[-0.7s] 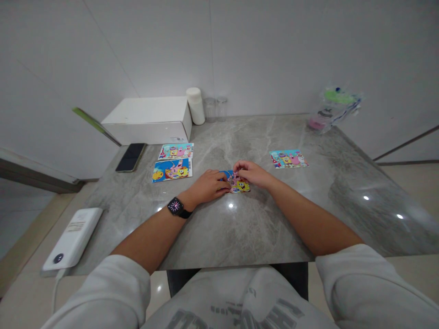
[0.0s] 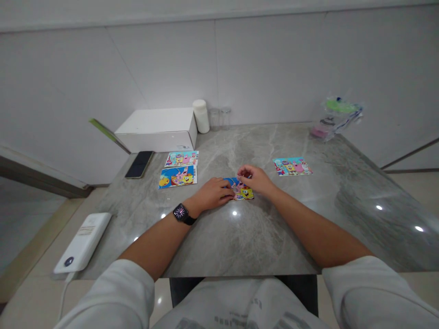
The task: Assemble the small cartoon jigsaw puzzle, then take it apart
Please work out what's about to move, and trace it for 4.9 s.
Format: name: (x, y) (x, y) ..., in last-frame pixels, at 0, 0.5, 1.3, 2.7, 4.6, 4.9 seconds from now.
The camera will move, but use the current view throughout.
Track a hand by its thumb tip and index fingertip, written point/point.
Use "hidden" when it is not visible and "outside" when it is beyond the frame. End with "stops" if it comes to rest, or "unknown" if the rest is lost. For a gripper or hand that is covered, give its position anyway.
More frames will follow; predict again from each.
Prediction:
blue cartoon jigsaw puzzle: (237, 189) (237, 189) (237, 189) (233, 189) (300, 174) (299, 176)
left hand: (233, 198)/(234, 197) (232, 200)/(235, 198) (233, 200)/(235, 198) (215, 196)/(217, 183) (285, 187)/(281, 178) (286, 189)/(282, 179)
right hand: (239, 178)/(238, 177) (237, 184)/(234, 183) (235, 187)/(234, 187) (252, 190)/(248, 186) unknown

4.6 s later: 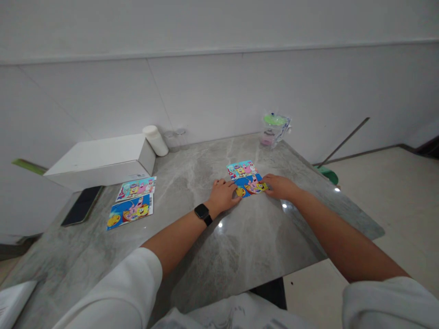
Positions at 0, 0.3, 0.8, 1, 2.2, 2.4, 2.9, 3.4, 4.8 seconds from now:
left hand: (242, 198)/(238, 191) (243, 200)/(239, 191) (239, 199)/(238, 188) (226, 197)/(226, 188) (166, 211)/(173, 205) (180, 216)/(187, 213) (180, 214)/(184, 213) (179, 213)/(183, 213) (176, 212)/(181, 207)

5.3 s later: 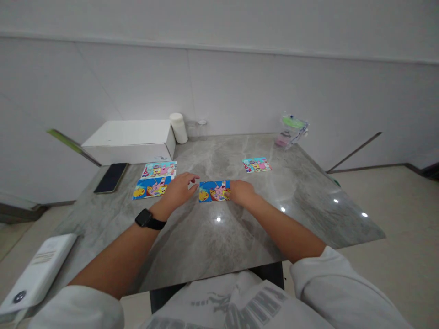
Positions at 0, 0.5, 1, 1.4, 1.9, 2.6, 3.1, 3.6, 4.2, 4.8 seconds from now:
blue cartoon jigsaw puzzle: (215, 191) (215, 192) (206, 201) stops
small blue jigsaw piece: hidden hidden (201, 192) (199, 180) (196, 177) hidden hidden hidden hidden hidden
small blue jigsaw piece: hidden hidden (224, 188) (222, 180) (216, 181) hidden hidden hidden hidden hidden
left hand: (197, 185)/(199, 180) (208, 190)/(208, 182) (204, 194)/(204, 192) (198, 185)/(202, 179) (196, 183)/(197, 178) (200, 184)/(201, 181) (199, 181)/(198, 178) (200, 179)/(199, 175) (212, 198)/(210, 194) (209, 194)/(209, 193)
right hand: (226, 194)/(231, 188) (227, 191)/(225, 182) (224, 193)/(223, 190) (222, 185)/(218, 180) (217, 181)/(216, 181) (206, 182)/(207, 180) (207, 180)/(208, 175) (206, 176)/(207, 178) (219, 199)/(217, 194) (213, 195)/(213, 194)

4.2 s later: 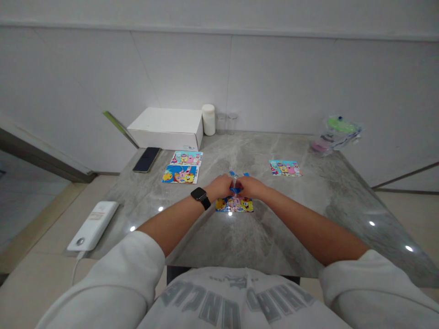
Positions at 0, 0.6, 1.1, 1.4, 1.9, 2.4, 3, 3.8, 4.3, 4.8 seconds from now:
left hand: (233, 195)/(232, 190) (230, 190)/(230, 188) (231, 182)/(231, 181) (230, 179)/(230, 179) (231, 179)/(231, 180) (229, 179)/(228, 175) (238, 178)/(235, 180) (232, 176)/(230, 179) (225, 189)/(221, 185) (221, 192)/(221, 191)
right hand: (239, 197)/(238, 191) (234, 191)/(235, 190) (239, 185)/(235, 182) (234, 182)/(233, 182) (236, 178)/(236, 180) (242, 180)/(241, 178) (240, 174)/(238, 170) (236, 172)/(234, 170) (243, 186)/(243, 182) (244, 198)/(246, 195)

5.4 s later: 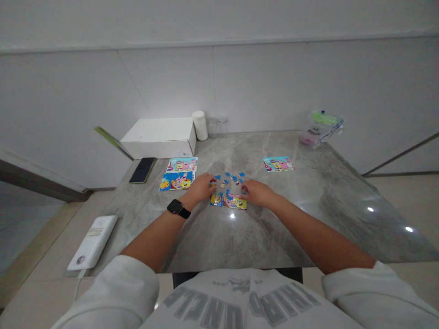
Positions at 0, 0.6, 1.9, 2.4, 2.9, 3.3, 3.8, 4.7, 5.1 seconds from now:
blue cartoon jigsaw puzzle: (228, 200) (229, 200) (235, 190) (233, 189) (225, 191) stops
left hand: (215, 188)/(216, 183) (220, 208)/(219, 195) (232, 192)/(229, 186) (228, 183)/(228, 182) (221, 180)/(221, 182) (221, 177)/(219, 179) (221, 178)/(220, 177) (221, 184)/(220, 183) (214, 183)/(215, 181)
right hand: (241, 198)/(241, 191) (240, 204)/(239, 195) (242, 183)/(240, 183) (233, 184)/(230, 184) (227, 195)/(227, 193) (231, 187)/(230, 185) (230, 181)/(229, 180) (230, 178)/(230, 179) (221, 187)/(223, 186)

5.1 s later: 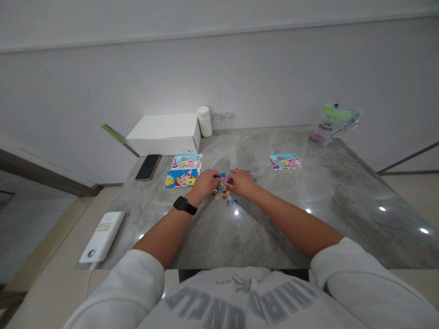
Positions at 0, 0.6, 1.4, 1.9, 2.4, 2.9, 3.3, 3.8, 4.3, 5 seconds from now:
left hand: (219, 180)/(220, 179) (228, 180)/(227, 181) (226, 176)/(227, 176) (212, 191)/(213, 186) (211, 188)/(210, 187) (218, 179)/(216, 180) (221, 177)/(220, 178) (234, 190)/(234, 189) (244, 200)/(241, 197) (229, 183)/(227, 186)
right hand: (226, 185)/(229, 183) (236, 179)/(234, 178) (229, 175)/(230, 177) (226, 185)/(225, 182) (217, 189)/(218, 186) (225, 178)/(225, 181) (233, 177)/(235, 182) (249, 195)/(249, 190) (250, 196)/(250, 194) (247, 174)/(246, 173)

